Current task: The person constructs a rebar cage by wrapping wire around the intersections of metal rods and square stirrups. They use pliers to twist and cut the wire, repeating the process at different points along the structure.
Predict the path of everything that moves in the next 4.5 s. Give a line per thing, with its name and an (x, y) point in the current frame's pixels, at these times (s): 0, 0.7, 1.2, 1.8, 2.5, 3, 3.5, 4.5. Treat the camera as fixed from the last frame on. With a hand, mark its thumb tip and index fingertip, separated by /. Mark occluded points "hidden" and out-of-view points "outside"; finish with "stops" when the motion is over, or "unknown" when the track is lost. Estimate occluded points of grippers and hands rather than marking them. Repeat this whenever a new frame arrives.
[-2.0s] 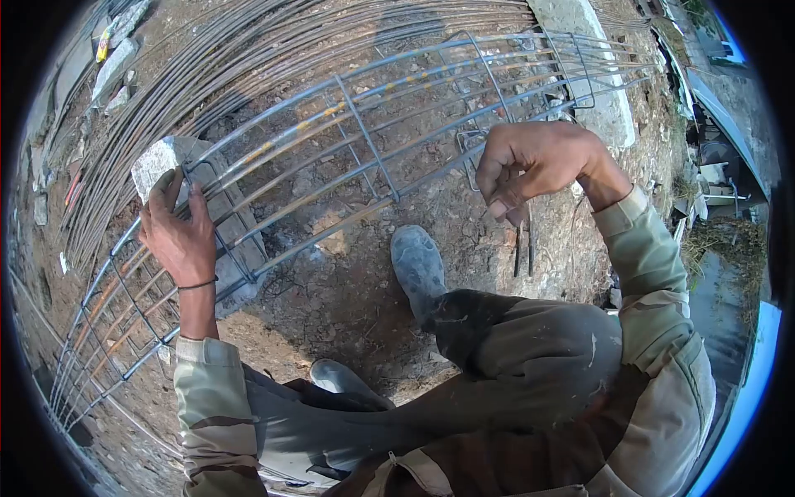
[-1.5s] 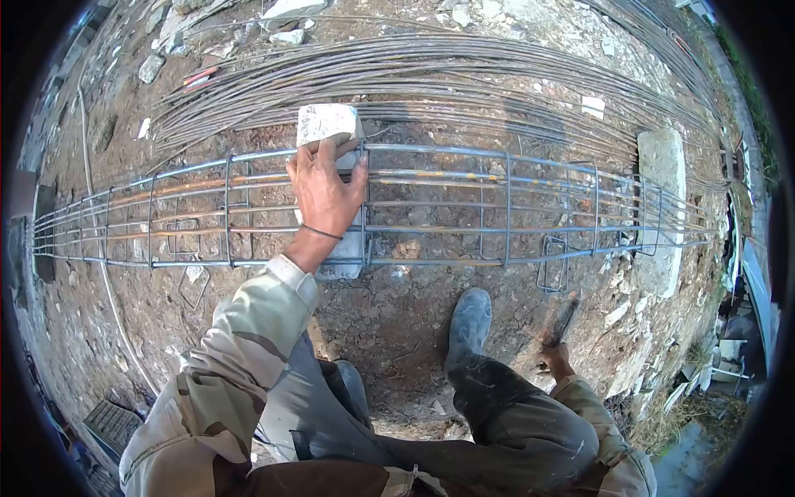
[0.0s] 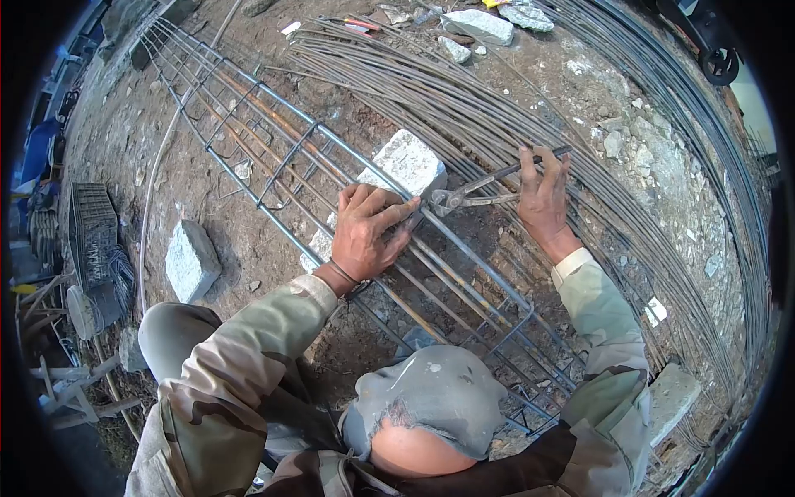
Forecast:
long-handled steel pliers: (491, 186) (477, 173) (470, 189) (472, 208) (478, 186) (485, 194) (481, 189) (486, 200)
left hand: (406, 224)/(417, 203) (406, 224)/(416, 203) (402, 224)/(409, 190) (410, 223)/(415, 197) (404, 225)/(406, 190) (402, 227)/(401, 188) (413, 223)/(407, 172) (424, 236)/(414, 178)
right hand: (532, 175)/(523, 147) (505, 142)/(508, 138) (495, 195)/(508, 186) (485, 231)/(497, 213) (530, 186)/(522, 160) (506, 188)/(537, 201) (526, 196)/(519, 165) (514, 224)/(518, 202)

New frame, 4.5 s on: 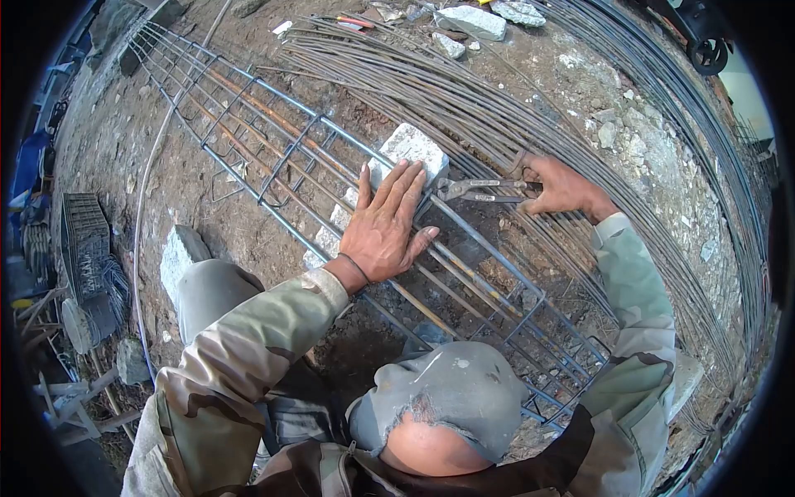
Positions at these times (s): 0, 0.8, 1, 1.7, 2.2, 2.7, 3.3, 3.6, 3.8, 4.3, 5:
long-handled steel pliers: (492, 190) (497, 178) (483, 168) (496, 163) (495, 170) (495, 175) (461, 153) (490, 181) (483, 178) (490, 191) (484, 196)
thin tie wire: (435, 190) (436, 190) (424, 192) (433, 190) (437, 192) (436, 194) (409, 195) (425, 194) (419, 198) (415, 197) (410, 199)
left hand: (433, 228)/(421, 170) (430, 228)/(412, 168) (428, 227)/(410, 168) (418, 224)/(397, 164) (415, 224)/(394, 166) (413, 223)/(392, 165) (403, 217)/(378, 162) (377, 207)/(359, 159) (378, 206)/(360, 159) (369, 202)/(353, 157) (373, 199)/(356, 156)
right hand: (521, 214)/(522, 192) (538, 193)/(543, 161) (536, 158)/(523, 123) (540, 166)/(541, 132) (538, 176)/(542, 144) (518, 153)/(556, 151) (496, 129)/(506, 107) (524, 192)/(561, 194) (534, 175)/(515, 140) (517, 197)/(553, 202) (518, 227)/(557, 216)

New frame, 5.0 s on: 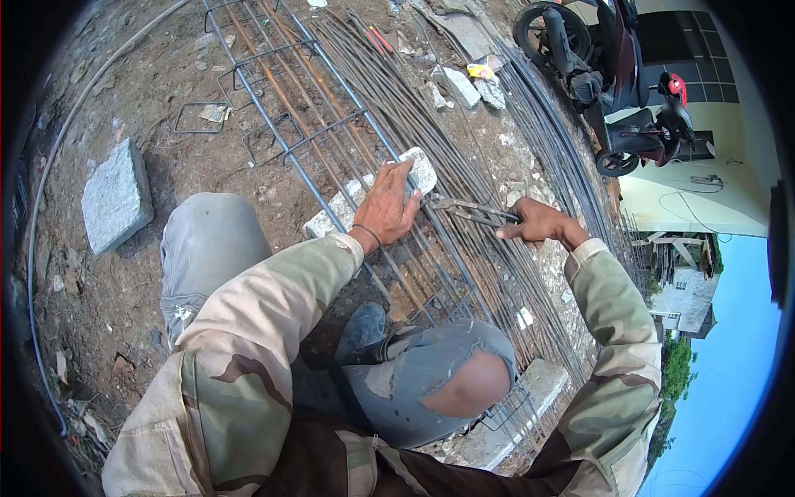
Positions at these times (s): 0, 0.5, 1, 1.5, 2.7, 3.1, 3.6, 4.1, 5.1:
long-handled steel pliers: (479, 214) (481, 210) (479, 218) (455, 229) hidden hidden hidden hidden hidden
thin tie wire: (426, 201) (428, 201) (423, 202) (436, 167) (409, 106) (332, 102) (307, 122) (294, 109) (321, 111)
left hand: (417, 192)/(410, 159) (416, 194)/(412, 160) (413, 194)/(415, 164) (432, 170)/(443, 168) (403, 102)/(400, 104) (312, 70)/(318, 71) (306, 103)/(304, 93) (284, 102)/(287, 97) (263, 90)/(268, 97)
right hand: (499, 234)/(516, 233) (498, 203)/(520, 217) (496, 226)/(514, 239) (466, 248)/(446, 266) (546, 255)/(557, 239) (333, 124)/(332, 117) (306, 135)/(309, 127) (315, 111)/(315, 79) (335, 100)/(334, 103)

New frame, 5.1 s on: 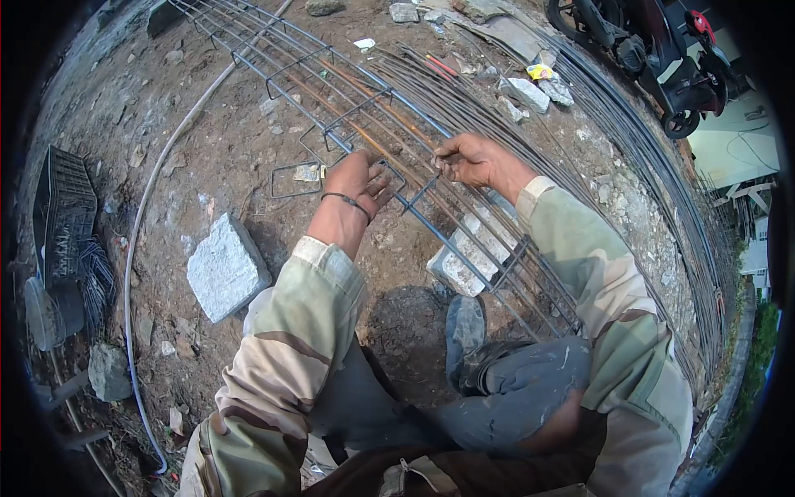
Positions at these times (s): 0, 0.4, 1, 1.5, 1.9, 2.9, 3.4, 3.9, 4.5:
thin tie wire: (429, 162) (422, 166) (426, 176) (428, 169) (433, 176) (436, 174) (446, 171) (436, 174) (436, 174)
left hand: (369, 154)/(373, 158) (409, 170)/(404, 162) (426, 178)/(424, 172) (429, 177)/(431, 171) (427, 172)/(424, 161) (429, 171)/(425, 165) (432, 170)/(427, 166) (428, 171)/(425, 166) (425, 180)/(425, 171)
right hand: (436, 148)/(436, 150) (435, 144)/(435, 146) (444, 166)/(444, 166) (436, 157)/(439, 153) (451, 171)/(449, 164) (445, 174)/(446, 168) (470, 176)/(465, 168) (459, 178)/(454, 174) (454, 170)/(454, 165)

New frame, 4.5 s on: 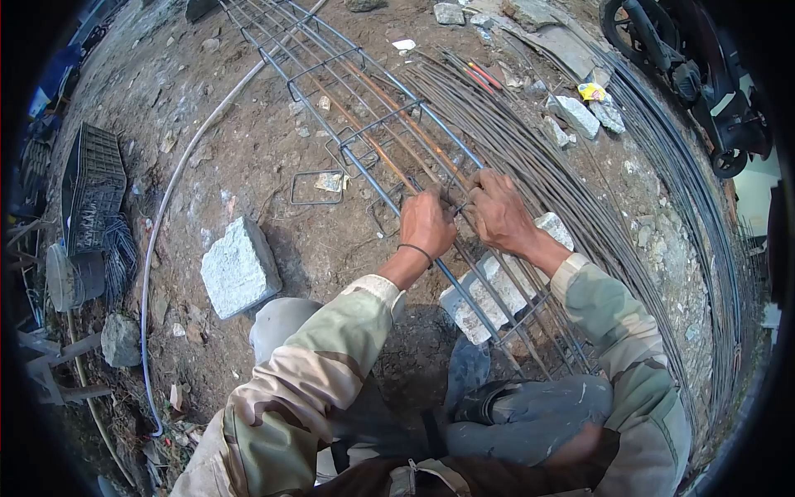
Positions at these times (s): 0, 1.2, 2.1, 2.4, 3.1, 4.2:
long-handled steel pliers: hidden hidden hidden hidden (574, 403) (516, 209)
thin tie wire: (458, 206) (477, 185) (461, 198) (474, 197) (474, 197) (480, 205)
left hand: (443, 215)/(444, 204) (473, 170)/(478, 161) (400, 128)/(405, 135) (423, 212)/(433, 211) (454, 245)/(471, 242) (502, 258)/(500, 254)
right hand: (476, 208)/(476, 202) (469, 220)/(464, 211) (463, 201)/(464, 202) (562, 278)/(568, 275) (560, 413)/(585, 403) (534, 213)/(542, 213)

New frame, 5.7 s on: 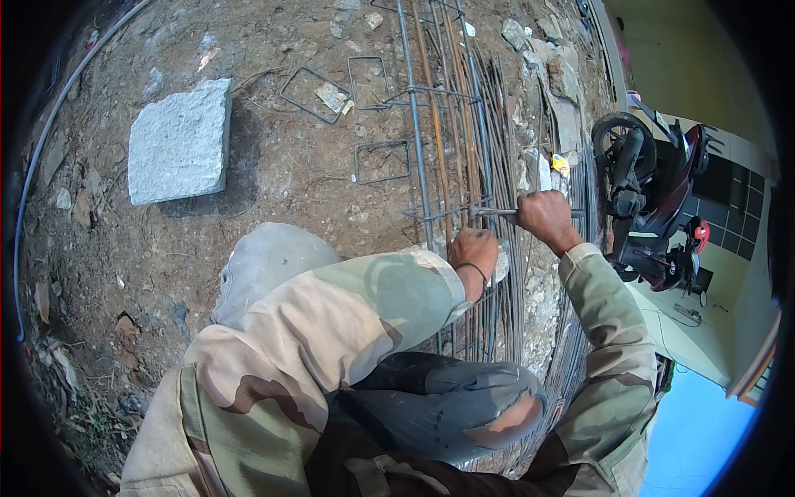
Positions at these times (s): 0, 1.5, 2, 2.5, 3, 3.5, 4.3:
left hand: (485, 234)/(486, 241) (432, 176)/(413, 177) (434, 180)/(411, 169) (436, 181)/(413, 173) (436, 179)/(412, 172) (436, 177)/(413, 174) (433, 172)/(402, 177)
right hand: (509, 220)/(530, 214) (534, 215)/(555, 218) (552, 217)/(551, 201) (539, 221)/(558, 216) (548, 213)/(549, 198) (535, 208)/(551, 207) (524, 226)/(548, 238)

